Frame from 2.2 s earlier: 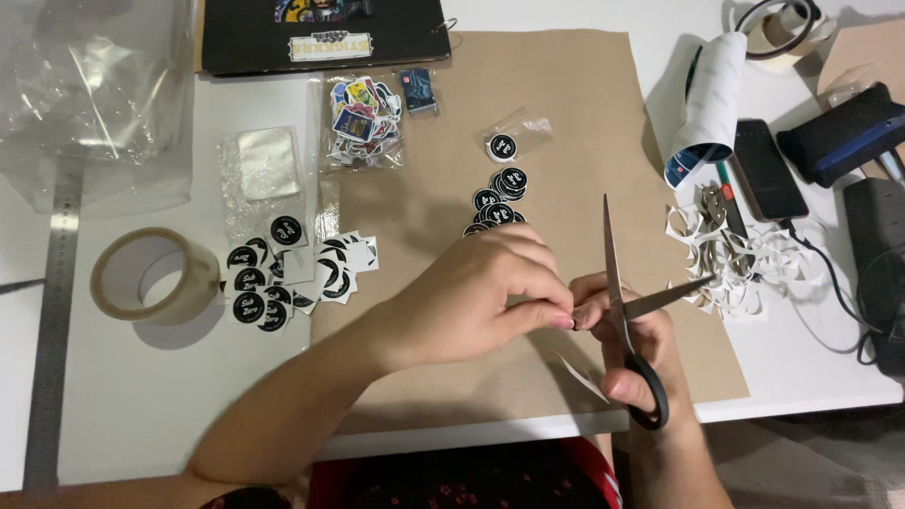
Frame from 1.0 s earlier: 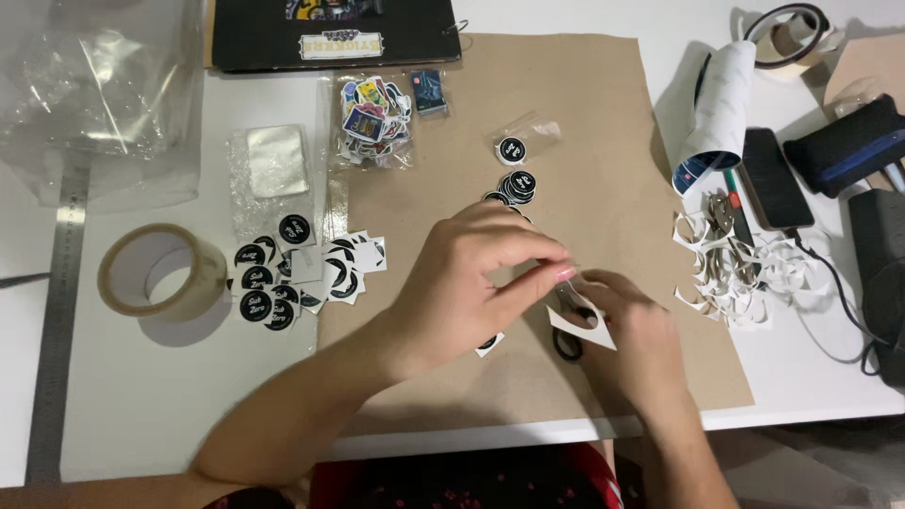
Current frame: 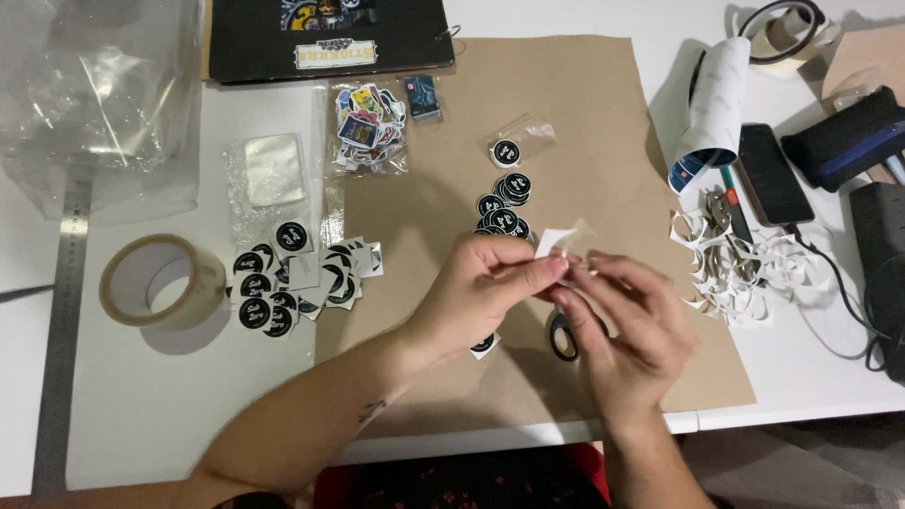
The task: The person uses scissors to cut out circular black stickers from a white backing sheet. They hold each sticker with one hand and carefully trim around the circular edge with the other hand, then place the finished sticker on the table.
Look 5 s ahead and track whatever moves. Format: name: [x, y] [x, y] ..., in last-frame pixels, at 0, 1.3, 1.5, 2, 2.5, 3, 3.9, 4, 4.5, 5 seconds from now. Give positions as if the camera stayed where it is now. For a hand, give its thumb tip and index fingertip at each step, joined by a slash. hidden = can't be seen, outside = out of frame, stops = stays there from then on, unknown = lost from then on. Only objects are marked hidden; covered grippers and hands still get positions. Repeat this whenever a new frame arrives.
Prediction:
black-handled scissors: [561, 311] [561, 311] [561, 311] [561, 311] [561, 311] [561, 311] [570, 303] [571, 303] [589, 300] [610, 309]
white backing scrap with round hole: [563, 242] [759, 250] [789, 261] [795, 247] [813, 270] hidden hidden hidden hidden hidden
round black Sub Zero sticker: [484, 345] [484, 345] [484, 345] [484, 345] [484, 345] [484, 345] [495, 334] [494, 332] [494, 294] [543, 250]
left hand: [562, 266]/[565, 278] [533, 264]/[552, 220] [514, 251]/[532, 211] [493, 235]/[512, 199] [486, 229]/[506, 198] [510, 320]/[509, 322] [489, 340]/[500, 328] [489, 342]/[499, 325] [497, 302]/[497, 282] [548, 253]/[537, 271]
right hand: [558, 285]/[580, 269] [780, 241]/[757, 238] [830, 265]/[809, 255] [833, 264]/[829, 229] [843, 259]/[833, 254] [688, 294]/[712, 282] [576, 335]/[584, 303] [569, 343]/[579, 304] [595, 342]/[603, 298] [546, 339]/[577, 328]

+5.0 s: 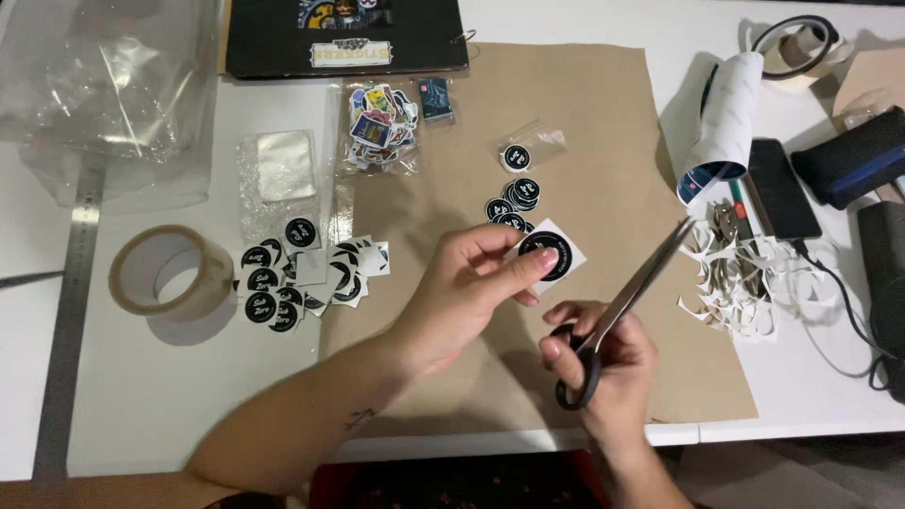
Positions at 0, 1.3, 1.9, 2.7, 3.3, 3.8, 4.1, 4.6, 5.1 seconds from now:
black-handled scissors: [611, 317] [563, 330] [564, 328] [569, 339] [570, 351] [568, 337] [573, 337] [574, 342] [573, 347]
round black Sub Zero sticker: [546, 256] [549, 287] [549, 288] [549, 301] [540, 313] [549, 294] [551, 304] [549, 305] [543, 307]
left hand: [550, 258]/[539, 276] [553, 288]/[535, 319] [557, 290]/[534, 317] [556, 308]/[552, 317] [550, 320]/[538, 323] [558, 294]/[566, 283] [565, 305]/[571, 302] [561, 307]/[570, 298] [556, 313]/[569, 285]
right hand: [545, 344]/[577, 335] [511, 349]/[526, 361] [519, 346]/[528, 357] [529, 362]/[539, 368] [529, 381]/[546, 387] [525, 360]/[531, 367] [531, 356]/[542, 365] [536, 367]/[550, 374] [536, 377]/[552, 387]

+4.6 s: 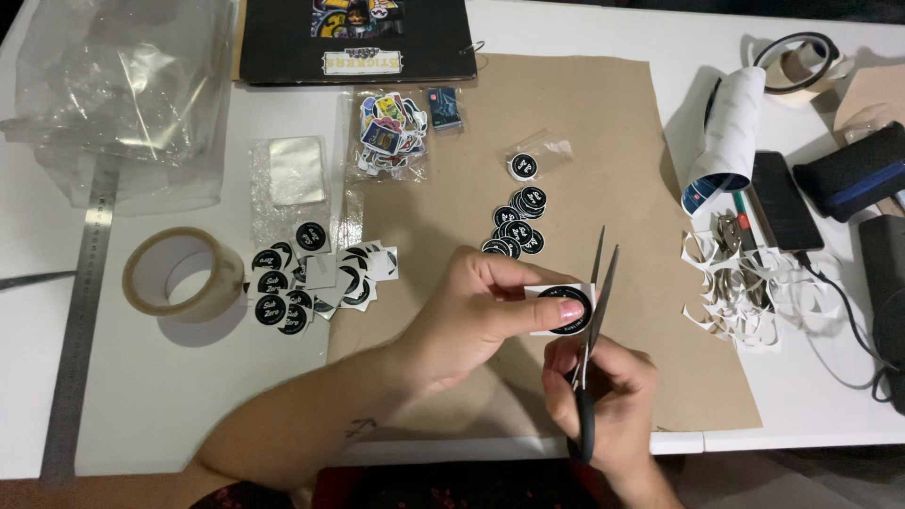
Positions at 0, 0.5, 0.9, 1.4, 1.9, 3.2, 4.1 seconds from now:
round black Sub Zero sticker: [564, 310] [558, 312] [574, 292] [560, 301] [562, 305] [565, 296] [572, 316]
left hand: [577, 312]/[585, 303] [571, 317]/[584, 290] [576, 301]/[574, 308] [572, 301]/[571, 308] [578, 305]/[572, 317] [572, 298]/[576, 293] [583, 320]/[584, 312]
right hand: [548, 371]/[562, 379] [548, 381]/[564, 391] [549, 363]/[555, 364] [534, 357]/[541, 365] [543, 363]/[552, 366] [543, 364]/[551, 370] [565, 383]/[578, 390]

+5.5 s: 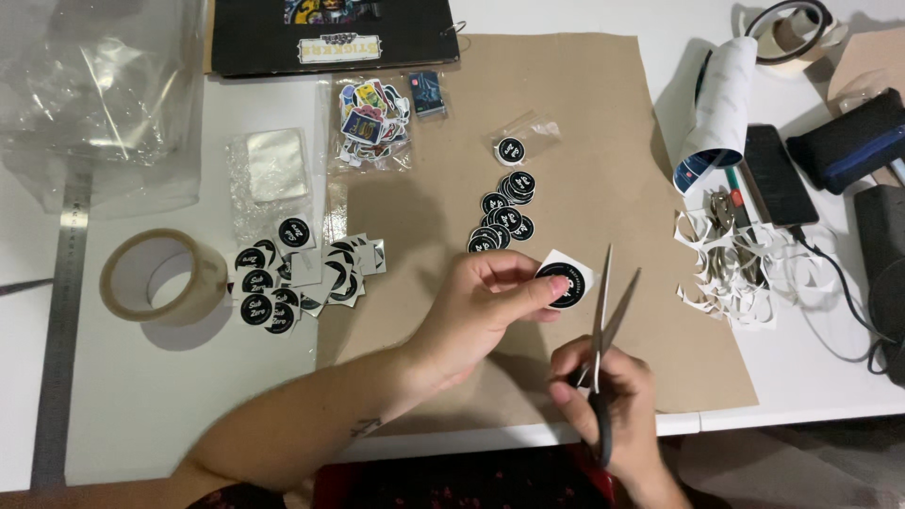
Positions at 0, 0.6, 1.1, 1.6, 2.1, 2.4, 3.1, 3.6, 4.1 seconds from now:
black-handled scissors: [597, 353] [574, 341] [576, 339] [581, 353] [578, 345] [584, 348] [593, 361] [596, 372] [598, 354]
round black Sub Zero sticker: [561, 284] [559, 296] [558, 294] [558, 300] [562, 290] [565, 310] [569, 321] [567, 329] [579, 309]
left hand: [561, 286]/[556, 291] [561, 296]/[561, 295] [561, 295]/[552, 304] [563, 300]/[552, 307] [567, 298]/[572, 293] [577, 314]/[567, 332] [578, 326]/[565, 332] [574, 336]/[572, 326] [583, 331]/[583, 316]
right hand: [552, 383]/[561, 379] [527, 364]/[537, 373] [533, 363]/[543, 380] [541, 379]/[556, 396] [536, 368]/[546, 383] [543, 364]/[554, 376] [557, 383]/[567, 396] [562, 400]/[574, 410] [556, 381]/[560, 392]

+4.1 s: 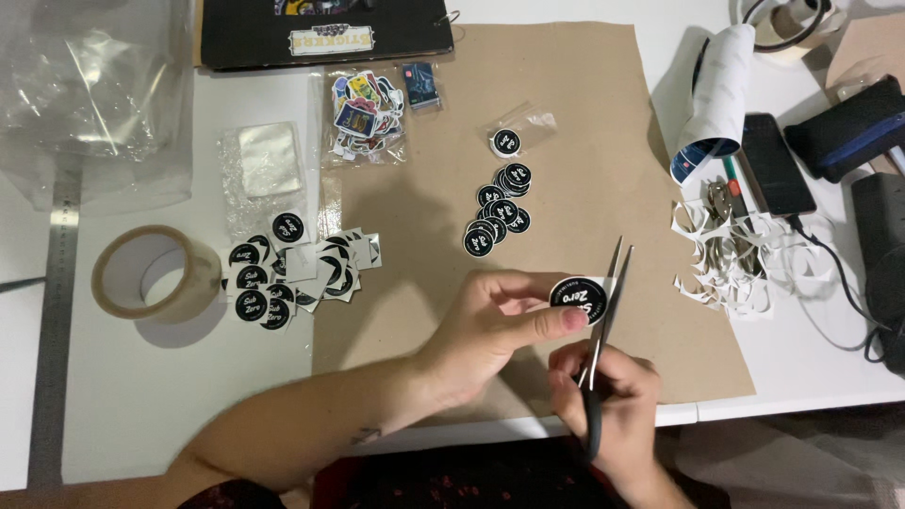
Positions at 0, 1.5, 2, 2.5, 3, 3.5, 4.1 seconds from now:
black-handled scissors: [597, 346] [600, 354] [590, 355] [591, 359] [593, 363] [598, 375] [677, 341]
round black Sub Zero sticker: [577, 301] [582, 312] [570, 315] [571, 325] [567, 328] stops
left hand: [581, 324]/[581, 309] [588, 328]/[589, 322] [581, 325]/[561, 343] [578, 338]/[575, 341] [578, 341]/[572, 342] [577, 349]/[563, 350] [576, 345]/[571, 351]
right hand: [554, 374]/[559, 385] [562, 378]/[570, 385] [552, 375]/[559, 385] [555, 378]/[565, 382] [559, 385]/[571, 393] [570, 399]/[581, 410] [605, 365]/[623, 359]

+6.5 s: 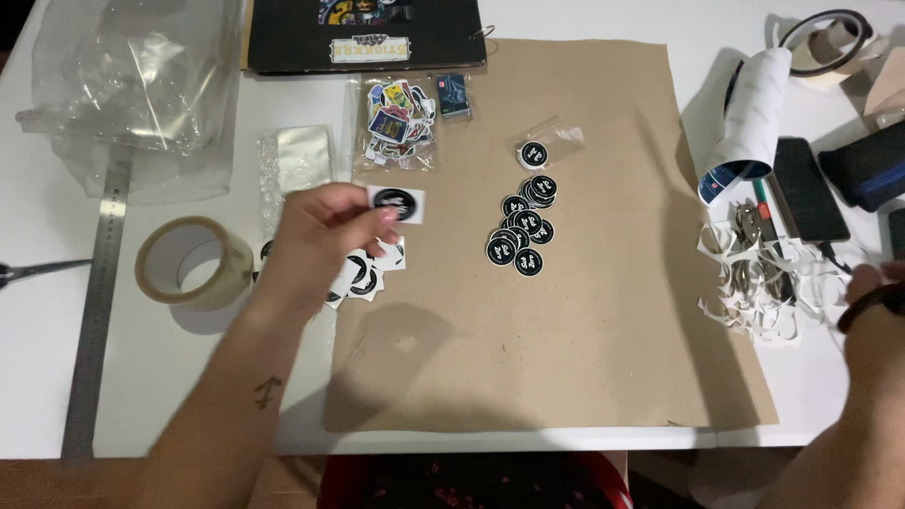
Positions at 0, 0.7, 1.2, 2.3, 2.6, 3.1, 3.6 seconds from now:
black-handled scissors: hidden [759, 276] [693, 308] [611, 311] [609, 312] [613, 319] [615, 326]
round black sticker on white square: [394, 205] [631, 254] [596, 242] [602, 258] [599, 261] [602, 270] [602, 277]
left hand: [393, 214]/[390, 217] [629, 286]/[617, 288] [601, 251]/[589, 269] [605, 263]/[578, 287] [604, 263]/[583, 281] [608, 277]/[578, 289] [609, 285]/[583, 298]

